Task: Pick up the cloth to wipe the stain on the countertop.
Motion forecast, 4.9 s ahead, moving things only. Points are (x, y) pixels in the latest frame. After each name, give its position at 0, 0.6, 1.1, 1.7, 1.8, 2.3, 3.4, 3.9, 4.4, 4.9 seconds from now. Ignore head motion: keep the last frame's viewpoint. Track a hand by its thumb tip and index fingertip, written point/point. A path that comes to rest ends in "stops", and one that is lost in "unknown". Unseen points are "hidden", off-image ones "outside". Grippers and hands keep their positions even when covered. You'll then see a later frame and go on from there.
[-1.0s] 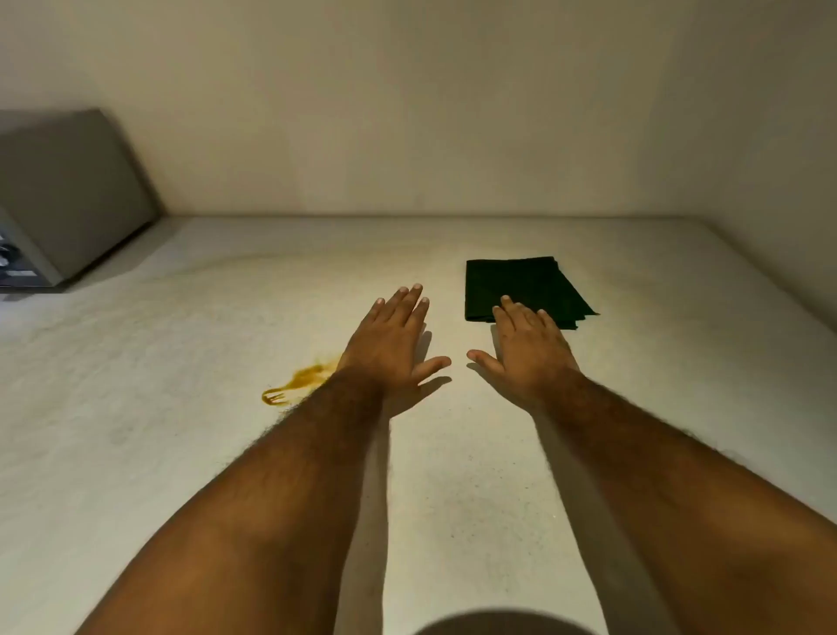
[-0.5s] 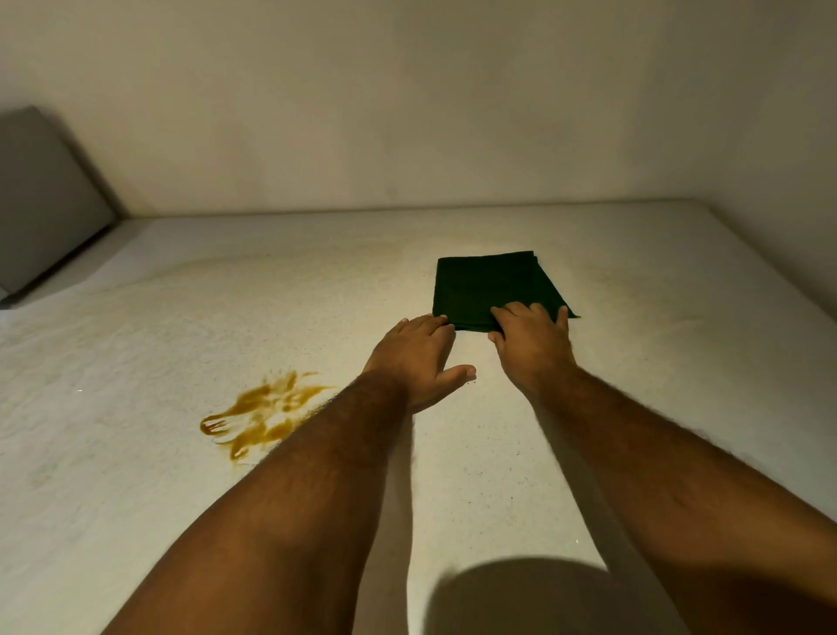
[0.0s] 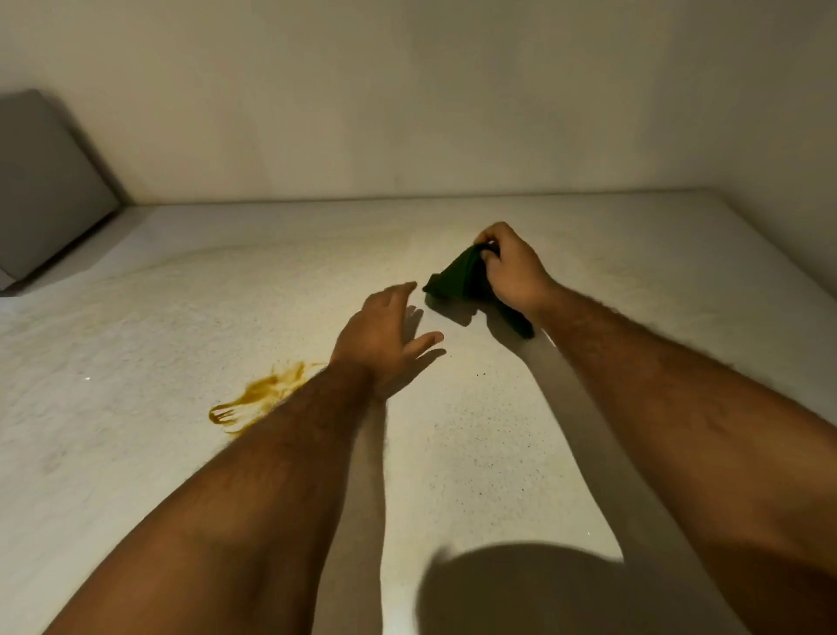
dark green cloth: (476, 283) (464, 313) (357, 353) (339, 393) (302, 378) (357, 433) (230, 428) (435, 404) (266, 424) (371, 392)
left hand: (444, 332)/(415, 282) (320, 339)/(315, 302) (188, 354)/(195, 341) (183, 350)/(192, 345) (178, 347)/(190, 340) (170, 357)/(189, 345) (179, 361)/(195, 353) (202, 363)/(215, 341) (198, 361)/(209, 336) (227, 365)/(237, 343)
right hand: (491, 254)/(480, 249) (416, 251)/(438, 251) (277, 339)/(312, 338) (282, 370)/(322, 343) (233, 373)/(274, 338) (294, 429)/(327, 374) (154, 427)/(228, 369) (356, 380)/(446, 350) (200, 429)/(265, 366) (288, 380)/(364, 346)

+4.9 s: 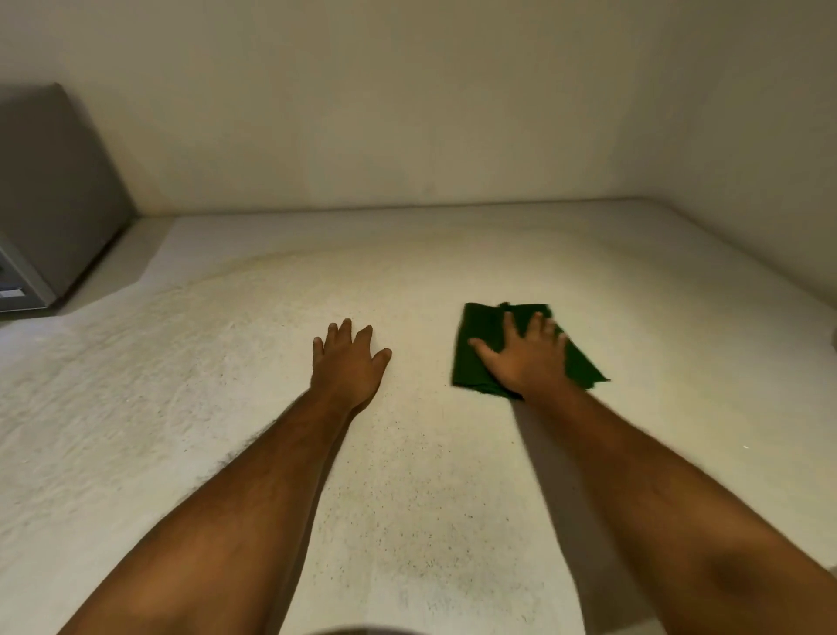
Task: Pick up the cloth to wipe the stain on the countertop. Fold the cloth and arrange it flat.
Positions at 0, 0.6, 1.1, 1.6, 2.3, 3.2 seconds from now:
dark green cloth: (518, 351) (479, 361) (546, 348) (566, 249) (552, 262) (554, 256)
left hand: (383, 346)/(368, 331) (452, 342)/(428, 330) (521, 317)/(514, 314) (531, 212)/(517, 207) (556, 277)/(530, 262) (543, 272)/(527, 265)
right hand: (461, 346)/(499, 317) (499, 334)/(497, 317) (564, 324)/(569, 322) (602, 225)/(605, 218) (566, 274)/(562, 258) (564, 274)/(563, 261)

